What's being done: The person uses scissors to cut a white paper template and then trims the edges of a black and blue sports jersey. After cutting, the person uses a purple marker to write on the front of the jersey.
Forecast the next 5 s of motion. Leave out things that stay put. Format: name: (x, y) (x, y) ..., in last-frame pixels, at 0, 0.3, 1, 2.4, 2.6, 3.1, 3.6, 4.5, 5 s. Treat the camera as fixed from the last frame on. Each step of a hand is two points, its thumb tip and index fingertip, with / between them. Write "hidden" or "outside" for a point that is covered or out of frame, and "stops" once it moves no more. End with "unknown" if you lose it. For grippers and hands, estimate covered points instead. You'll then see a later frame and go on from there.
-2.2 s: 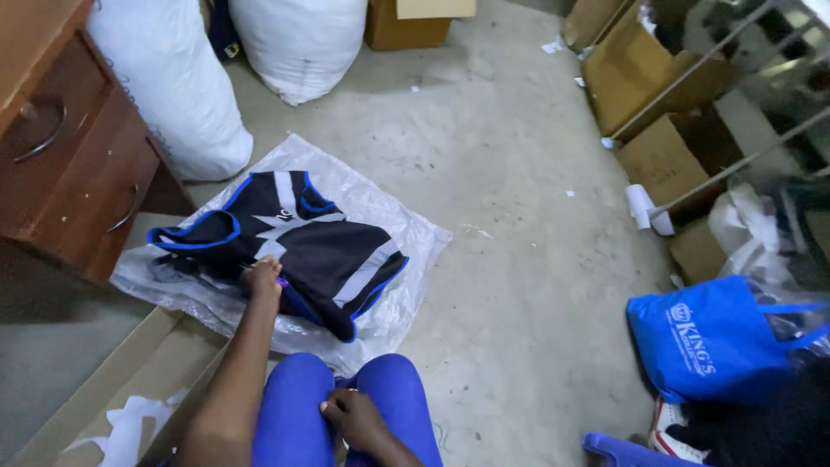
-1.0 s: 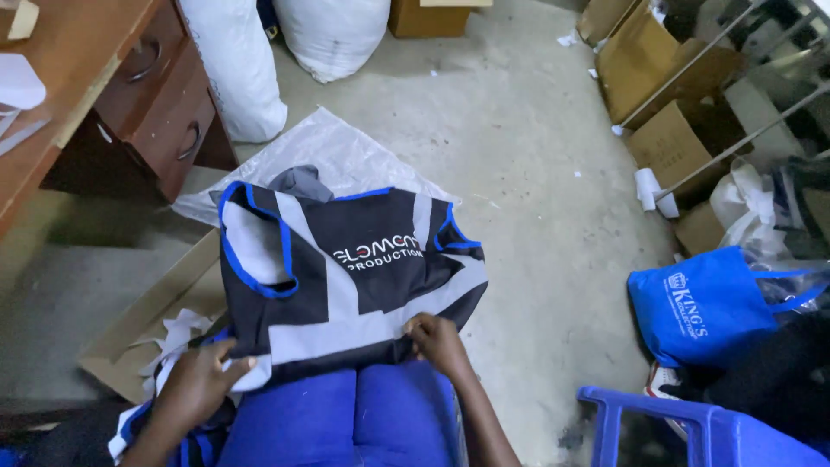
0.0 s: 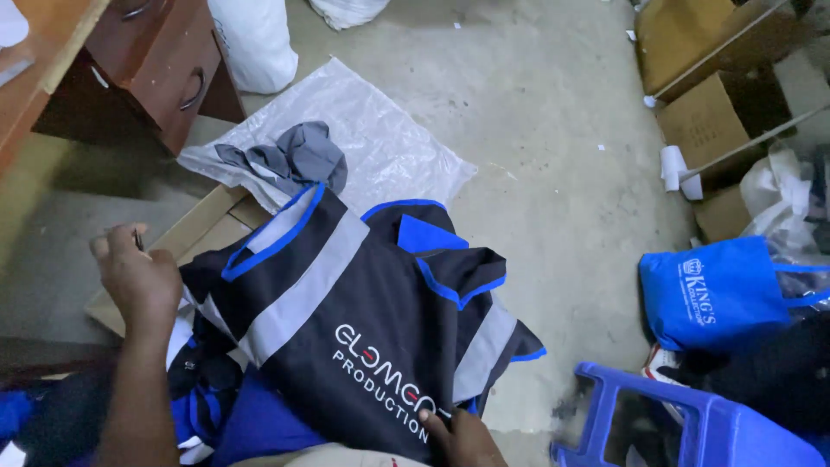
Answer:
small purple thread snips: (139, 240) (340, 351) (321, 289) (348, 364) (348, 365) (345, 361) (348, 364) (351, 359) (343, 359)
left hand: (161, 256)/(155, 233) (345, 352)/(357, 330) (334, 291)/(329, 260) (352, 368)/(352, 350) (356, 366)/(356, 345) (357, 362)/(355, 342) stops
right hand: (419, 407)/(438, 422) (446, 325)/(464, 332) (411, 326)/(410, 335) (397, 321)/(387, 314) (397, 321)/(386, 316) (398, 320)/(387, 315) (399, 322)/(395, 317) (399, 325)/(389, 316) (400, 364)/(383, 346)

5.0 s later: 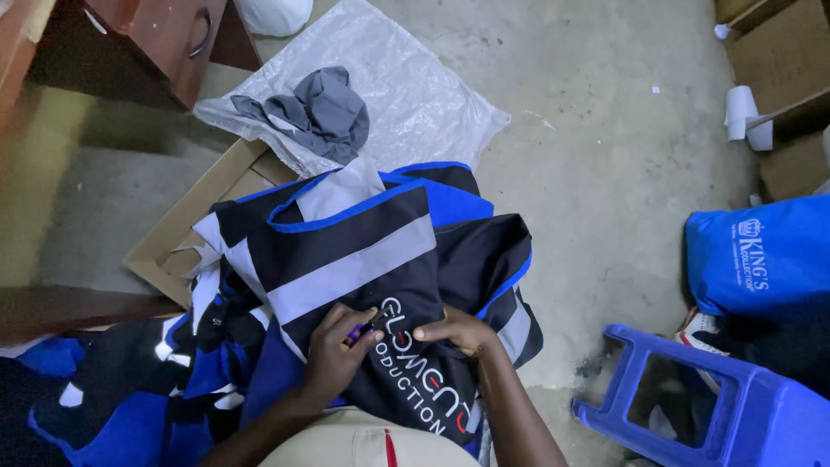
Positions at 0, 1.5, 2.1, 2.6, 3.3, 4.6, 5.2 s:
small purple thread snips: (359, 331) (369, 352) (369, 356) (379, 357) (361, 345) (378, 354) (360, 349)
left hand: (380, 333)/(375, 311) (380, 351)/(378, 329) (383, 358)/(382, 336) (387, 358)/(390, 340) (379, 344)/(376, 322) (378, 362)/(385, 342) (374, 351)/(372, 326)
right hand: (418, 336)/(402, 315) (419, 306)/(416, 298) (421, 306)/(414, 298) (419, 299)/(414, 305) (417, 341)/(408, 331) (415, 314)/(407, 306) (420, 335)/(397, 335)

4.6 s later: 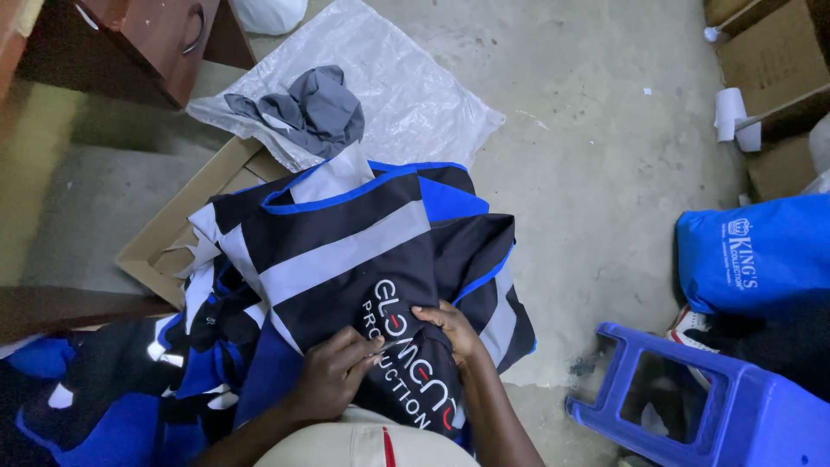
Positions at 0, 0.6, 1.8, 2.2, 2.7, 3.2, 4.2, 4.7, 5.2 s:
small purple thread snips: (376, 350) (358, 345) (339, 334) (338, 342) (351, 354) (348, 348) (346, 348) (343, 366) (347, 376)
left hand: (376, 358)/(382, 338) (372, 347)/(370, 323) (356, 339)/(357, 315) (353, 348)/(355, 324) (360, 360)/(366, 335) (357, 356)/(360, 328) (358, 353)/(359, 330) (359, 367)/(361, 339) (357, 382)/(362, 356)
right hand: (413, 311)/(404, 303) (417, 332)/(395, 332) (420, 333)/(392, 325) (422, 331)/(396, 319) (423, 329)/(399, 317) (422, 328)/(400, 316) (422, 328)/(401, 316) (420, 322)/(403, 314) (418, 320)/(405, 318)

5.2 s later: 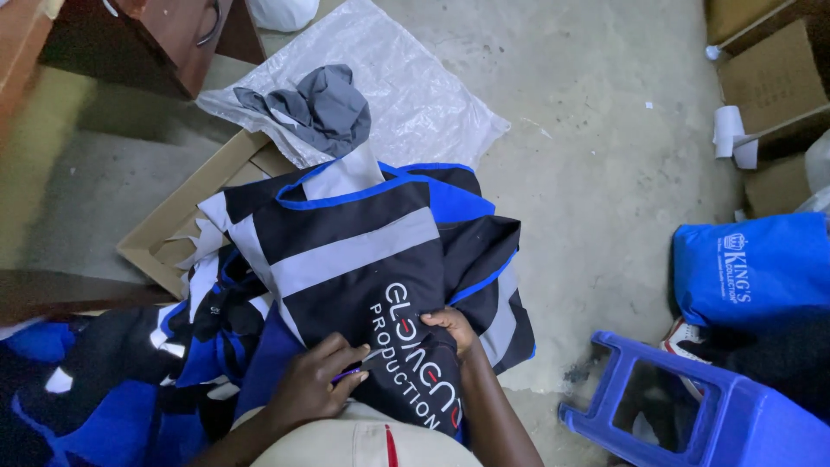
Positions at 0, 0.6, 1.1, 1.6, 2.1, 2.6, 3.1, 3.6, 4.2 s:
black vest with blue trim and grey stripes: (388, 269) (388, 270) (387, 267) (386, 280) (386, 238) (390, 241) stops
small purple thread snips: (354, 368) (358, 359) (368, 351) (339, 335) (371, 334) (359, 322) (369, 319) (377, 316) (380, 312)
left hand: (364, 375)/(369, 349) (363, 366)/(370, 342) (365, 361)/(376, 338) (358, 343)/(357, 315) (387, 347)/(392, 325) (378, 328)/(382, 305) (373, 325)/(380, 301) stops
right hand: (422, 319)/(409, 316) (425, 315)/(407, 318) (430, 315)/(412, 312) (430, 365)/(414, 339) (417, 293)/(404, 298) (427, 304)/(396, 310) (429, 306)/(393, 300) (430, 306)/(400, 306) (429, 307)/(399, 306)

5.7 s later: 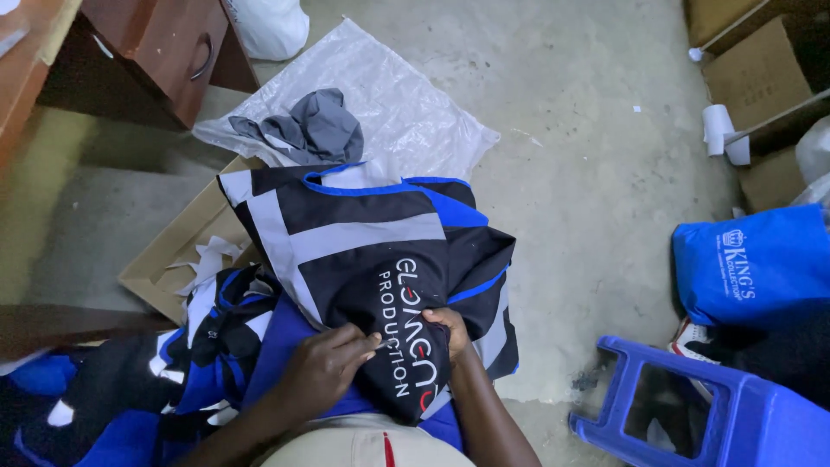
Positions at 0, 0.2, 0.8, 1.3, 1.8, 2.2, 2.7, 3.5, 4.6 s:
small purple thread snips: (379, 344) (367, 343) (374, 337) (379, 362) (392, 355) (389, 353) (372, 364) (407, 345) (409, 344)
left hand: (370, 352)/(381, 338) (367, 349)/(375, 328) (372, 346)/(378, 328) (380, 369)/(384, 345) (383, 362)/(392, 344) (389, 361)/(392, 341) (386, 362)/(390, 342) (412, 356)/(409, 332) (409, 355)/(412, 333)
right hand: (426, 315)/(399, 327) (425, 314)/(400, 327) (428, 312)/(401, 321) (428, 303)/(404, 314) (428, 304)/(400, 319) (429, 307)/(401, 320) (432, 307)/(403, 314) (429, 310)/(409, 301) (429, 320)/(410, 312)

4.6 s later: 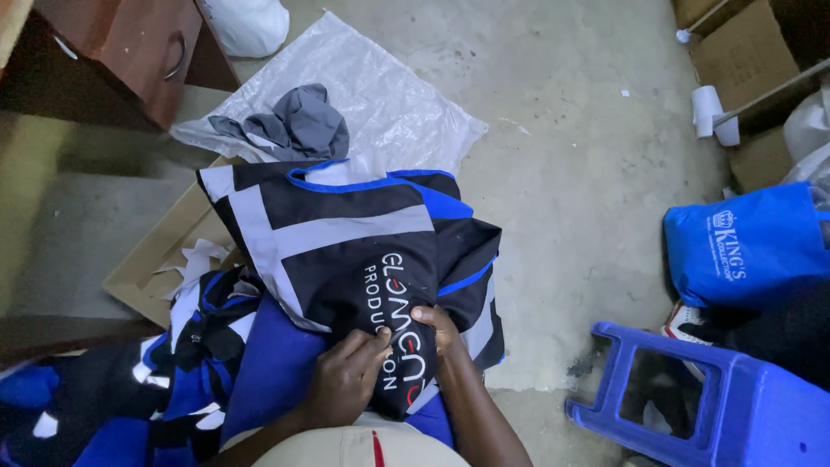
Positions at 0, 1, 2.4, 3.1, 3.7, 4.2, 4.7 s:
small purple thread snips: (388, 341) (359, 372) (376, 365) (374, 377) (389, 376) (381, 375) (375, 372)
left hand: (388, 352)/(390, 330) (364, 379)/(369, 355) (372, 374)/(378, 354) (381, 385)/(385, 360) (395, 382)/(400, 359) (385, 381)/(389, 358) (379, 377)/(384, 356)
right hand: (412, 315)/(394, 308) (420, 345)/(398, 329) (424, 342)/(396, 323) (423, 330)/(402, 314) stops

